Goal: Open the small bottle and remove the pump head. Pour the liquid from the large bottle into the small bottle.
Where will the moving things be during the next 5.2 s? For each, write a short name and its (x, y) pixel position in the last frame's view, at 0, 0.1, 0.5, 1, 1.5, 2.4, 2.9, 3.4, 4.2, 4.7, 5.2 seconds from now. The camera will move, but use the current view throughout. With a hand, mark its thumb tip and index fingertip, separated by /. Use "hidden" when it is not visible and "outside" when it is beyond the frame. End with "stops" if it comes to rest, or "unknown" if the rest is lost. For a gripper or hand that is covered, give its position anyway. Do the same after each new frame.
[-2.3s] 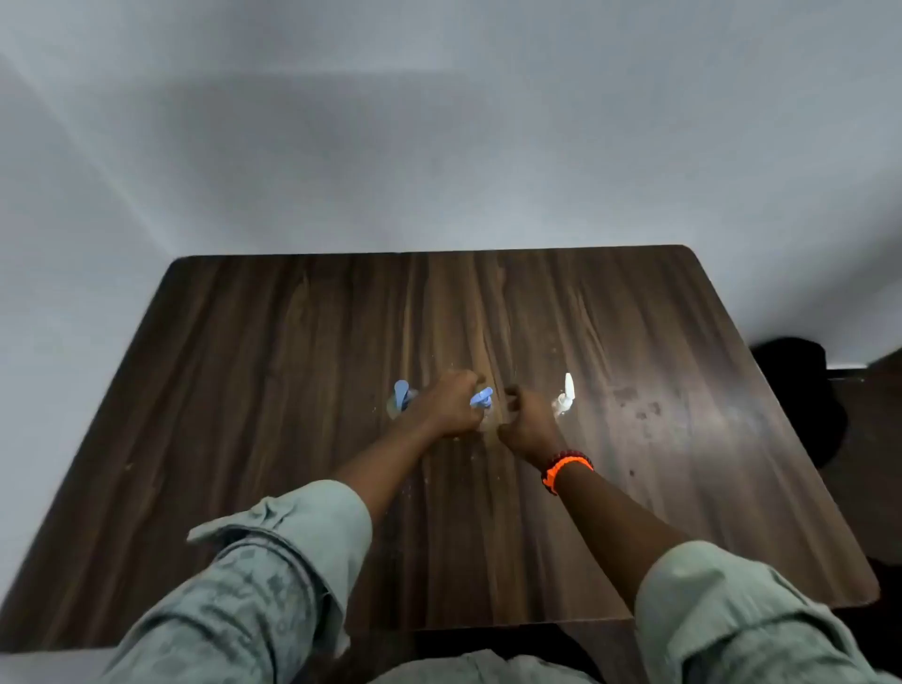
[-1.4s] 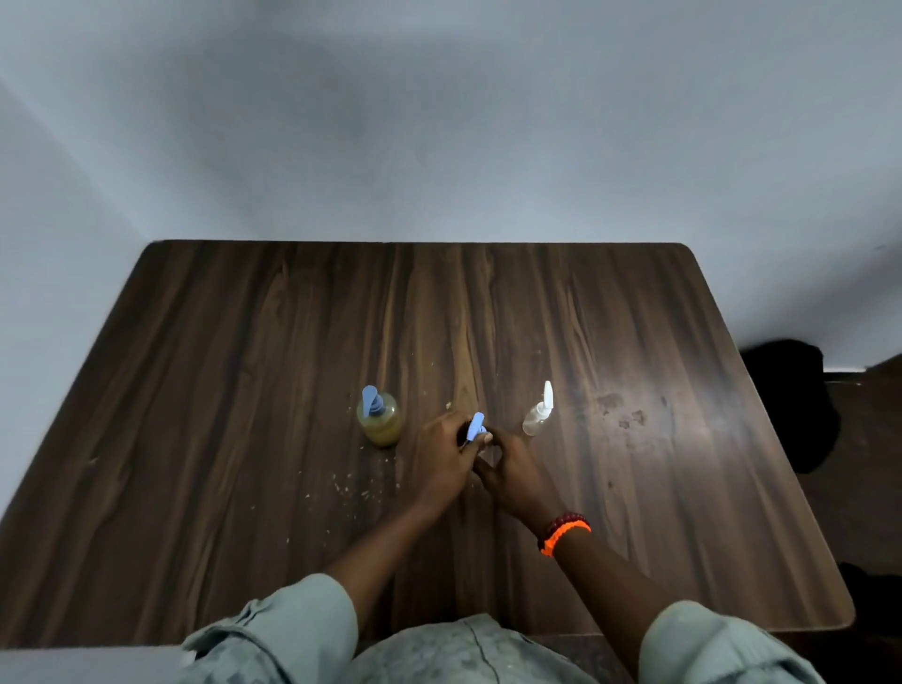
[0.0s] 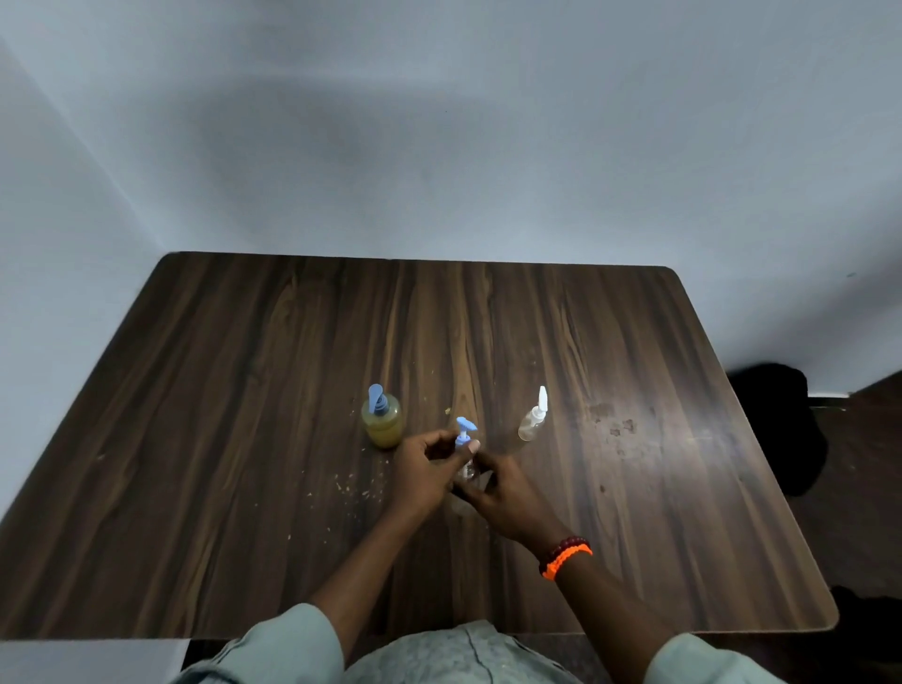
small clear plastic bottle: (468, 485) (466, 490) (479, 500) (475, 503) (449, 481) (362, 478) (400, 475) (445, 484) (449, 492) (453, 476) (451, 475)
blue pump head with white tube: (464, 437) (451, 427) (419, 439) (392, 501) (389, 499) (384, 494) (384, 494) (384, 494) (384, 494) hidden hidden
large pump bottle of yellow liquid: (382, 420) (382, 420) (382, 420) (382, 420) (382, 420) (381, 419) (463, 443) (505, 560) (503, 589) (514, 536) (513, 538)
left hand: (472, 442)/(469, 438) (460, 428)/(456, 428) (434, 440)/(427, 441) (410, 504)/(392, 516) (448, 502)/(433, 461) (379, 488)/(368, 466) (412, 494)/(401, 459) (459, 503)/(452, 466) (460, 511)/(453, 470) (462, 493)/(456, 453) (464, 490)/(463, 448)
right hand: (449, 478)/(453, 463) (447, 484)/(457, 471) (466, 490)/(476, 474) (462, 493)/(472, 481) (433, 476)/(440, 477) (373, 444)/(377, 393) (442, 458)/(457, 429) (482, 529)/(483, 524) (498, 522)/(471, 530) (496, 460)/(489, 492) (490, 460)/(494, 482)

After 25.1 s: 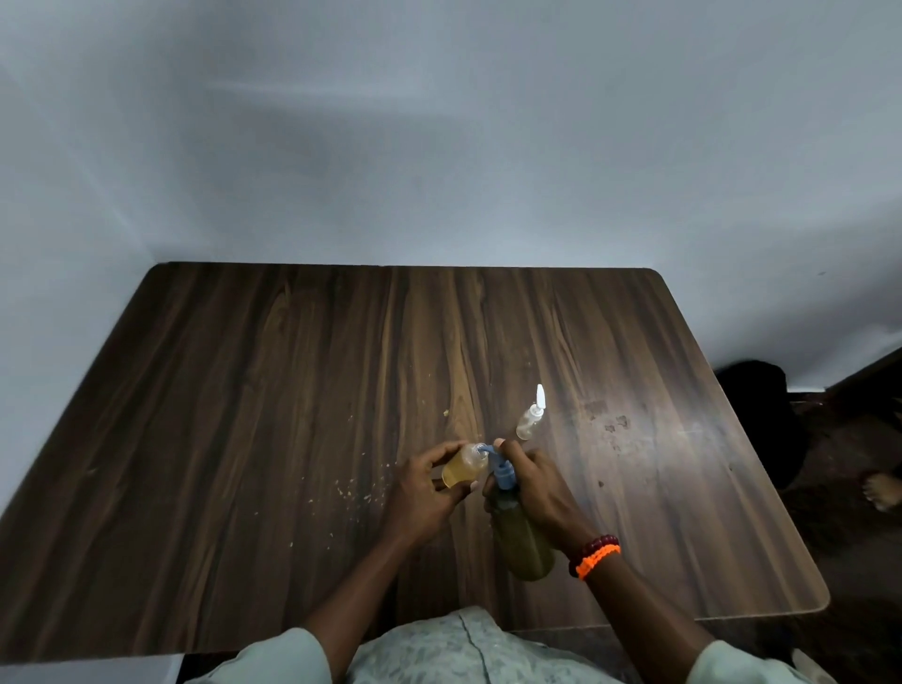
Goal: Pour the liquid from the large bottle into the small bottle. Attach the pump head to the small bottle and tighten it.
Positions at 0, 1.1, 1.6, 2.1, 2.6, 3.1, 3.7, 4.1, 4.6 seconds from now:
small clear plastic bottle: (464, 465) (433, 488) (462, 510) (465, 508) (467, 507) (445, 541) (428, 550) (434, 500) (459, 485)
blue pump head with white tube: hidden hidden (392, 509) (392, 509) (392, 509) (392, 509) (401, 499) (478, 427) (504, 429)
large pump bottle of yellow liquid: (520, 529) (480, 453) (410, 427) (381, 424) (378, 421) stops
left hand: (474, 483)/(466, 443) (447, 504)/(434, 469) (479, 528)/(468, 484) (476, 521)/(461, 483) (476, 524)/(464, 484) (453, 560)/(444, 522) (442, 568)/(437, 525) (446, 521)/(440, 480) (467, 506)/(465, 465)
right hand: (495, 441)/(495, 465) (443, 428)/(452, 432) (390, 424)/(382, 409) (377, 422)/(368, 397) (377, 422)/(361, 383) (422, 491)/(440, 491) (405, 488)/(419, 465) (487, 425)/(511, 409) (508, 433)/(533, 418)

